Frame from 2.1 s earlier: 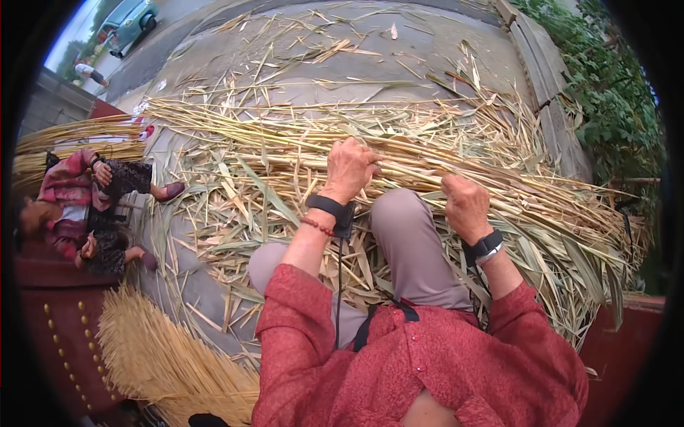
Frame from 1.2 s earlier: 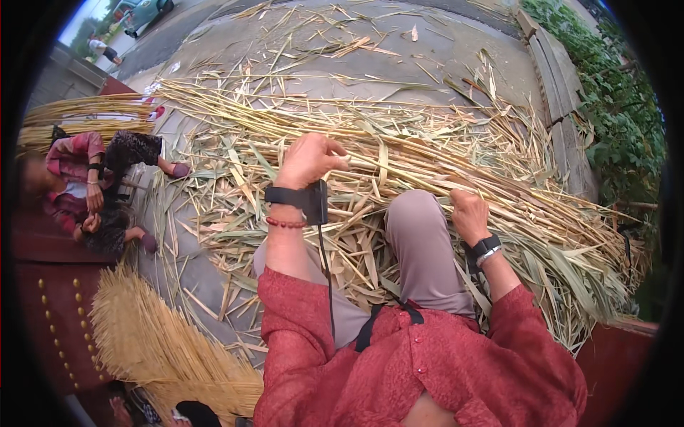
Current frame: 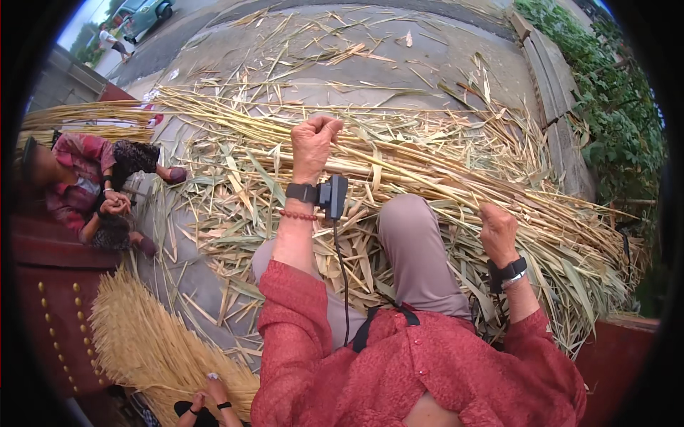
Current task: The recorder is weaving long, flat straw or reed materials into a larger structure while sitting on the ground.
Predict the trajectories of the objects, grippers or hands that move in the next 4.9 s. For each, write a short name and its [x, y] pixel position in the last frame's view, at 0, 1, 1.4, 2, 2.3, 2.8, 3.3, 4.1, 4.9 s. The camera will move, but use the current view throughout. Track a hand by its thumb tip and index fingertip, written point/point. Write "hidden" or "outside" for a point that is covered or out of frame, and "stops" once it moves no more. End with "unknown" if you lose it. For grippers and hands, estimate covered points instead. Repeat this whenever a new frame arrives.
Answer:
long reed stalk: [374, 164] [404, 157] [404, 153] [412, 170] [390, 168] [390, 157] [390, 160] [411, 174] [415, 175]
bunch of long reed leaves: hidden hidden hidden [483, 195] [335, 47] [429, 125] [441, 155] [446, 99] [488, 183]
left hand: [339, 123]/[341, 125] [402, 160]/[400, 156] [399, 153]/[396, 150] [417, 173]/[417, 163] [330, 99]/[331, 101] [381, 156]/[379, 146] [378, 152]/[375, 145] [403, 173]/[403, 161] [421, 180]/[422, 171]
right hand: [486, 214]/[484, 216] [457, 196]/[453, 186] [471, 189]/[465, 187] [463, 188]/[456, 180] [465, 192]/[463, 193] [468, 183]/[461, 182] [477, 186]/[468, 182] [453, 188]/[447, 185] [456, 191]/[443, 191]

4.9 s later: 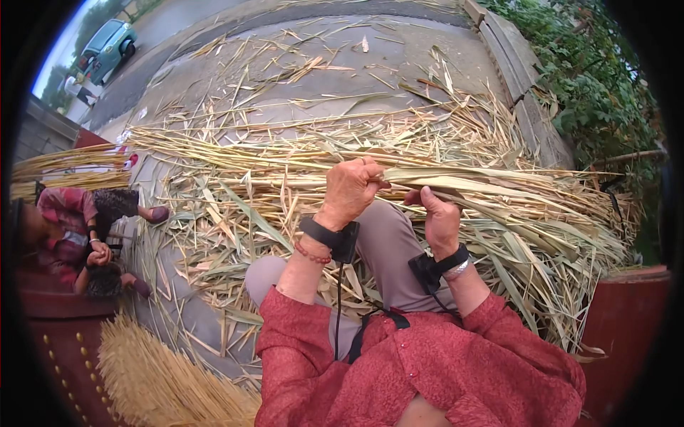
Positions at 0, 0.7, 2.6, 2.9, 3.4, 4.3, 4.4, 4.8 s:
long reed stalk: [379, 180] [359, 178] [382, 187] [385, 187] [361, 180] [340, 175] [328, 168] [310, 151]
bunch of long reed leaves: [454, 174] [452, 111] [486, 184] [496, 200] [415, 116] [321, 97] [283, 123] [242, 257]
green leafy reed tip: hidden hidden hidden hidden hidden hidden [536, 203] [527, 192]
left hand: [387, 184]/[385, 175] [352, 169]/[350, 160] [380, 185]/[384, 179] [396, 191]/[401, 185] [320, 137]/[325, 130] [331, 162]/[333, 172] [317, 167]/[321, 176] [293, 243]/[303, 245]
right hand: [424, 188]/[411, 191] [434, 188]/[430, 187] [437, 189]/[434, 183] [425, 198]/[423, 194] [444, 188]/[442, 185] [444, 181]/[443, 180] [445, 174]/[443, 172] [442, 152]/[437, 150]

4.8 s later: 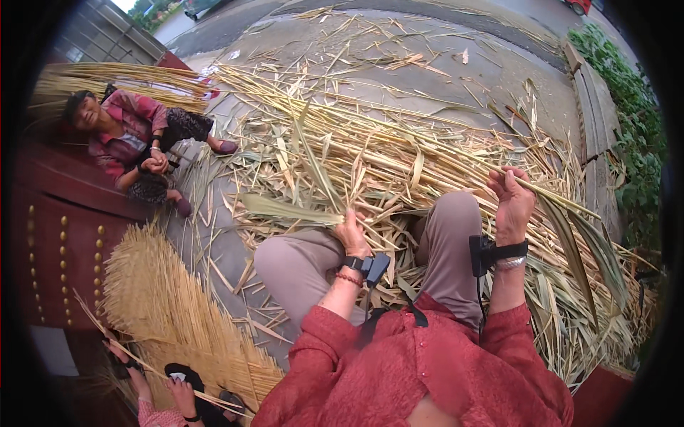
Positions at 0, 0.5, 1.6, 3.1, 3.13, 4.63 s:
long reed stalk: [395, 130] [385, 139] [444, 170] [448, 181] [449, 181] [435, 185]
bunch of long reed leaves: [297, 205] [321, 225] [377, 212] stops
green leafy reed tip: [572, 235] [567, 244] [574, 274] [589, 266] [590, 264] [574, 251]
left hand: [349, 210]/[357, 215] [385, 241]/[392, 245] [471, 188]/[475, 182] [503, 207]/[504, 202] [503, 207]/[504, 203] [502, 220]/[507, 213]
right hand: [510, 171]/[506, 168] [505, 179]/[501, 174] [518, 230]/[508, 233] [539, 225]/[540, 210] [541, 225]/[541, 211] [504, 219]/[506, 219]

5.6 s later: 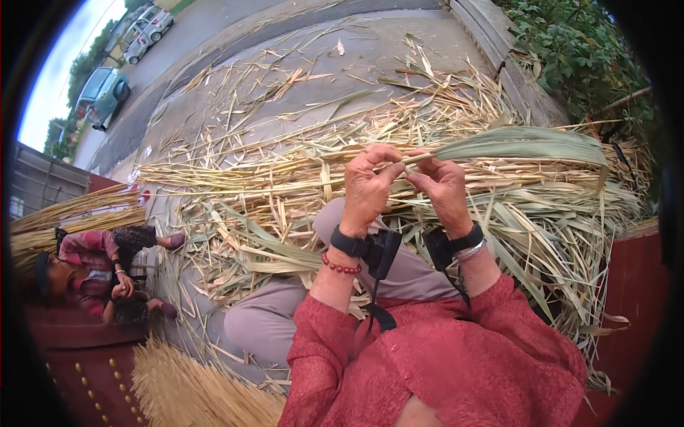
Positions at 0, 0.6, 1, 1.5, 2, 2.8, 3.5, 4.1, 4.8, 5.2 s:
long reed stalk: [326, 180] [314, 180] [316, 172] [319, 174] [318, 173] [318, 180] [318, 184] [274, 181] [255, 204] [251, 206]
green leafy reed tip: [513, 144] [502, 165] [505, 169] [512, 198] [474, 193] [483, 188] [488, 191] [462, 214] hidden hidden
left hand: [401, 163]/[399, 159] [377, 168]/[378, 164] [374, 166]/[376, 161] [378, 167]/[377, 163] [385, 167]/[384, 166] [383, 176]/[384, 171] [400, 196]/[398, 190] [392, 187]/[383, 184] [386, 194]/[376, 190] [385, 191]/[381, 183]
right hand: [411, 175]/[411, 155] [406, 187]/[403, 188] [414, 209]/[416, 200] [454, 171]/[447, 166] [412, 201]/[405, 203] [438, 223]/[435, 227] [440, 219]/[443, 223] [468, 262]/[472, 260] [469, 255]/[472, 248] [424, 218]/[416, 199]

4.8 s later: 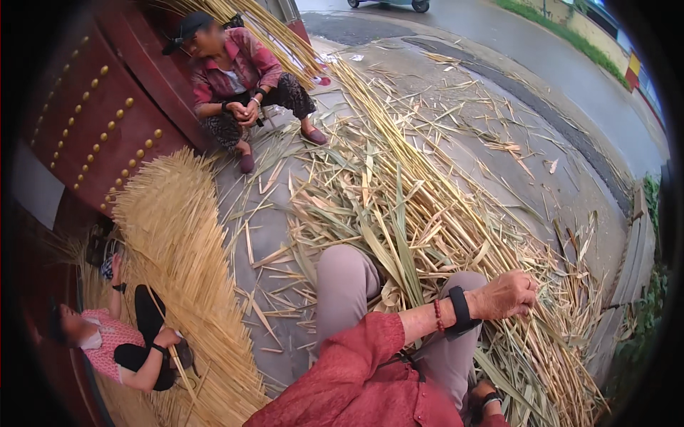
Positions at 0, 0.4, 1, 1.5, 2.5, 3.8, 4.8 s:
long reed stalk: [454, 213] [445, 208] [436, 196] [446, 209] [485, 207] [485, 211] hidden
left hand: [524, 315]/[526, 307] [522, 310]/[528, 305] [507, 283]/[522, 272] [458, 226]/[443, 206] [504, 226]/[500, 216] [464, 238]/[471, 229] [463, 245]/[468, 237]
right hand: [469, 393]/[475, 390] [505, 347]/[515, 331] [519, 297]/[517, 289] [561, 330]/[557, 324] [561, 390]/[560, 382] [520, 263]/[523, 262] [513, 313]/[518, 311]

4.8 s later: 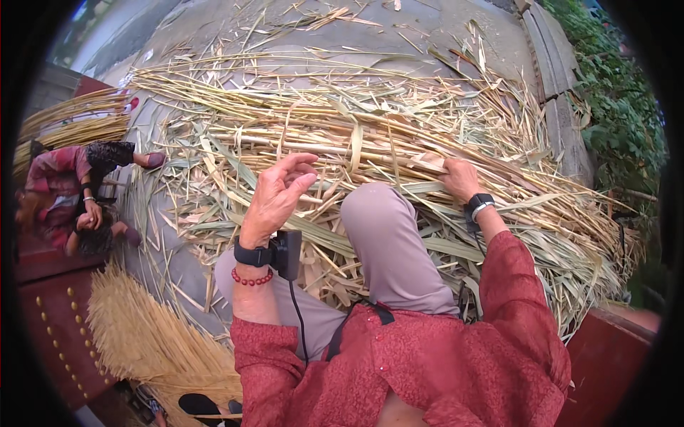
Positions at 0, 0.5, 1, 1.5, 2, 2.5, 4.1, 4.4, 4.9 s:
left hand: [312, 176]/[314, 159] [306, 179]/[308, 163] [299, 186]/[299, 173] [282, 206]/[279, 194] [328, 244]/[330, 216] [323, 255]/[321, 228] [334, 261]/[333, 251] [334, 259]/[333, 251] [336, 255]/[335, 250]
right hand: [442, 174]/[447, 169] [430, 188]/[437, 181] [414, 205]/[409, 178] [412, 204]/[413, 198] [424, 196]/[416, 201] [421, 213]/[409, 229] unknown

